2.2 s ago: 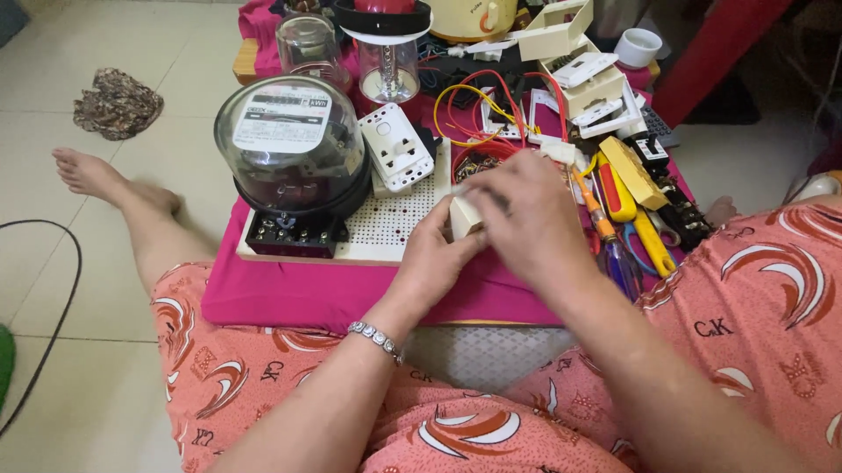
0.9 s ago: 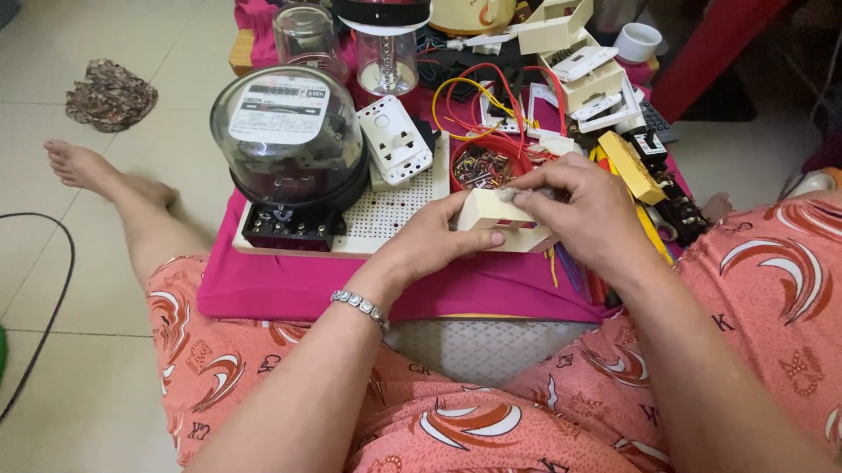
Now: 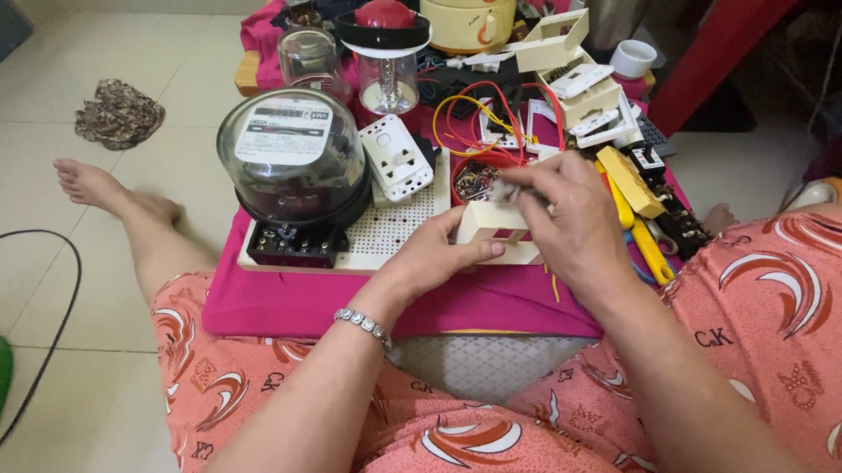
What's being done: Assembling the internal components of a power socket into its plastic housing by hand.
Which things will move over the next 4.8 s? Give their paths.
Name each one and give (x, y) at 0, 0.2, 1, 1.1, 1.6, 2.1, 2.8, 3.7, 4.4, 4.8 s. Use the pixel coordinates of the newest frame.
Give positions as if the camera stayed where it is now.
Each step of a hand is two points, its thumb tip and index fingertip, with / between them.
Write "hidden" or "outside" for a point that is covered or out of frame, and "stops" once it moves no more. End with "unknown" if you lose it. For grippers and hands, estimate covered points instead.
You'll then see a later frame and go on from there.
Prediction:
cream plastic socket housing box: (497, 230) (488, 228) (503, 228) (505, 229) (505, 228) (503, 230) (471, 225) (502, 229) (525, 210) (538, 206)
small crumpled gray-white wipe: (505, 192) (525, 211) (542, 205) (536, 199) (543, 201) (558, 206) (502, 209) (545, 198) (572, 183) (580, 175)
left hand: (507, 251)/(490, 222) (505, 253)/(491, 223) (504, 248)/(489, 217) (506, 248)/(488, 215) (504, 249)/(486, 214) (506, 253)/(491, 221) (495, 251)/(484, 218) (508, 252)/(490, 219) (515, 239)/(494, 142) (534, 225)/(522, 183)
right hand: (520, 199)/(504, 177) (501, 222)/(506, 203) (523, 204)/(526, 200) (532, 195)/(536, 188) (539, 203)/(546, 178) (529, 211)/(539, 205) (479, 215)/(478, 198) (525, 198)/(523, 192) (572, 178)/(575, 163) (581, 170)/(584, 153)

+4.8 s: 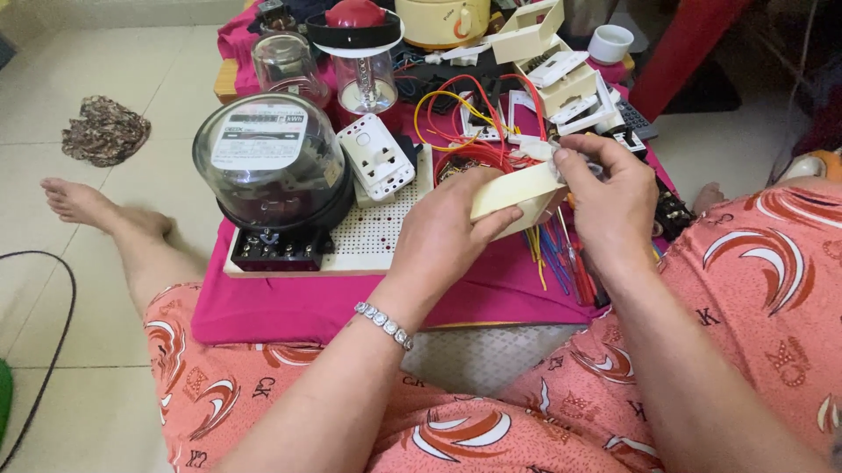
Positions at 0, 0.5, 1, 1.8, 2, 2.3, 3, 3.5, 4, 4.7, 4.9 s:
cream plastic socket housing box: (518, 197) (518, 195) (494, 218) (484, 213) (488, 214) (480, 215) (499, 220) (479, 222) (469, 225) (470, 231) (478, 215)
small crumpled gray-white wipe: (560, 164) (572, 152) (498, 168) (515, 173) (513, 172) (507, 181) (511, 169) (497, 187) (492, 194) (479, 194) (518, 166)
left hand: (515, 216)/(502, 176) (519, 217)/(496, 182) (508, 215)/(492, 186) (493, 219)/(478, 187) (489, 221)/(474, 189) (490, 224)/(475, 190) (493, 231)/(476, 197) (490, 222)/(473, 195) (478, 224)/(471, 193) (483, 218)/(473, 189) (478, 213)/(460, 174)
right hand: (561, 159)/(564, 142) (554, 150)/(560, 132) (480, 176)/(482, 149) (495, 173)/(489, 163) (502, 176)/(499, 164) (486, 182)/(479, 171) (507, 162)/(509, 152) (480, 186)/(481, 177) (467, 194)/(469, 186) (455, 190)/(457, 180) (511, 168)/(513, 159)

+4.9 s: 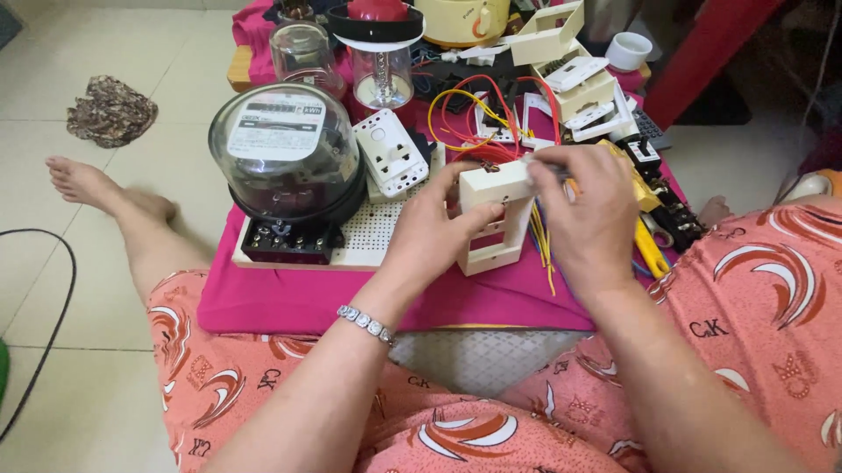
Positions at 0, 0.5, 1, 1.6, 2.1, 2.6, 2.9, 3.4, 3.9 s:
small crumpled gray-white wipe: (539, 167) (514, 164) (517, 167) (486, 193) (533, 163) (512, 192) (513, 196) (513, 192) (507, 191)
left hand: (497, 212)/(479, 172) (480, 228)/(463, 163) (483, 229)/(467, 162) (487, 227)/(471, 164) (509, 226)/(488, 162) (499, 220)/(474, 174) (484, 228)/(470, 173) stops
right hand: (532, 169)/(535, 160) (503, 177)/(509, 156) (509, 181)/(513, 166) (478, 197)/(480, 179) (537, 159)/(535, 148) (516, 189)/(511, 182) (529, 198)/(514, 185) (527, 195)/(523, 176) (527, 197)/(507, 177)

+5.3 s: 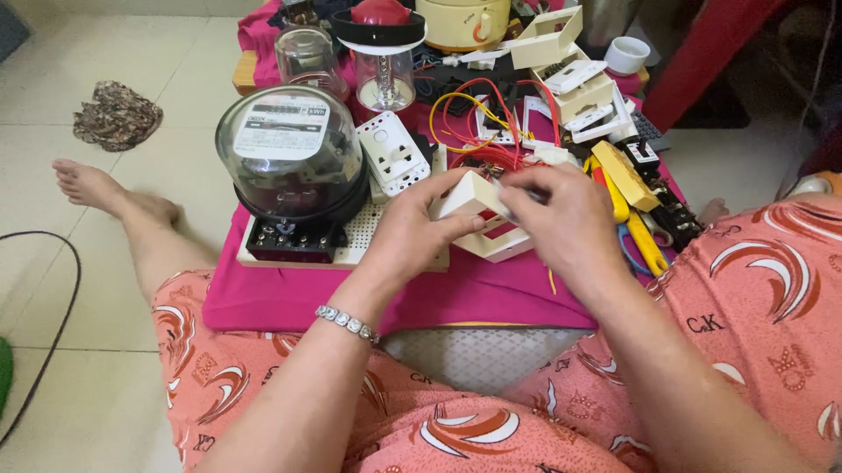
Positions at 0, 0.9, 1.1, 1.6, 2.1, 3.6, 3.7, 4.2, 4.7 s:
cream plastic socket housing box: (483, 215) (477, 215) (477, 212) (483, 232) (510, 222) (506, 213) stops
small crumpled gray-white wipe: (507, 189) (498, 191) (524, 195) (520, 195) (518, 200) (542, 174) stops
left hand: (486, 227)/(470, 175) (474, 226)/(459, 178) (466, 221)/(448, 176) (488, 253)/(453, 219) (509, 248)/(476, 228) (517, 216)/(496, 178) (515, 214)/(495, 178) (516, 217)/(498, 180) (521, 219)/(500, 179)
right hand: (503, 199)/(506, 186) (498, 201)/(494, 187) (527, 206)/(526, 197) (522, 197)/(523, 187) (516, 197)/(519, 185) (539, 184)/(538, 171) (533, 184)/(533, 168) stops

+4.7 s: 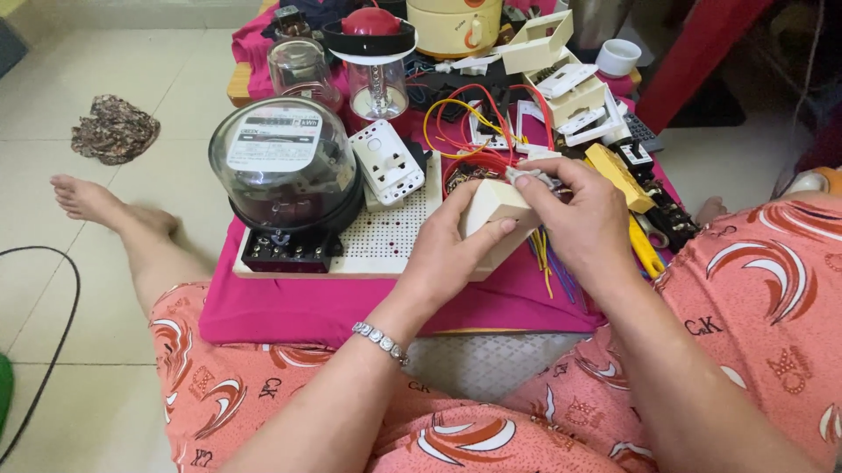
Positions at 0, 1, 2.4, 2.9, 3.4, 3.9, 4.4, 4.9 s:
cream plastic socket housing box: (501, 221) (514, 202) (486, 226) (500, 227) (492, 225) (475, 221) (472, 232) (437, 237)
small crumpled gray-white wipe: (529, 177) (548, 152) (501, 197) (535, 195) (515, 190) (548, 172) (507, 190) (443, 228)
left hand: (514, 224)/(493, 185) (529, 225)/(511, 176) (511, 222)/(481, 198) (502, 230)/(476, 197) (497, 228)/(473, 196) (464, 201)/(439, 169) (459, 251)/(439, 194) (454, 256)/(437, 200)
right hand: (522, 187)/(521, 172) (543, 157)/(546, 139) (489, 202)/(489, 183) (532, 199)/(534, 188) (513, 195)/(514, 184) (546, 181)/(546, 164) (497, 208)/(501, 178) (446, 239)/(437, 222)

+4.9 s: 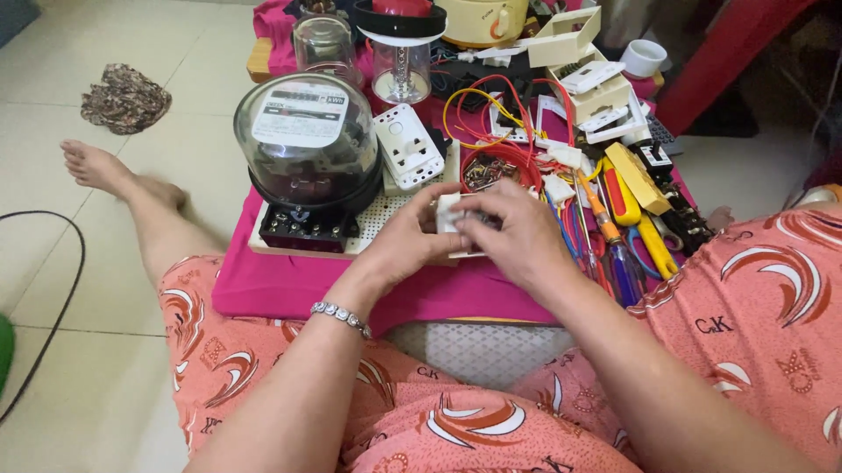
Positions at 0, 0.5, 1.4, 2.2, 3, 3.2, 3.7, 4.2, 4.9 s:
cream plastic socket housing box: (455, 226) (462, 227) (463, 226) (464, 228) (484, 209) (464, 226) (478, 207) (483, 207) (499, 217)
small crumpled gray-white wipe: (463, 217) (465, 211) (464, 213) (467, 203) (463, 236) (459, 215) (464, 232) (469, 236) (544, 184)
left hand: (472, 245)/(457, 189) (481, 266)/(464, 185) (480, 267)/(464, 187) (482, 267)/(463, 188) (476, 266)/(459, 186) (483, 266)/(464, 187) (476, 264)/(457, 186) (480, 264)/(463, 183) (483, 262)/(466, 185)
right hand: (465, 228)/(458, 211) (469, 228)/(463, 211) (470, 228)/(464, 212) (470, 217)/(466, 201) (470, 246)/(462, 232) (467, 229)/(461, 210) (467, 238)/(462, 223) (472, 243)/(467, 228) (543, 195)/(542, 175)

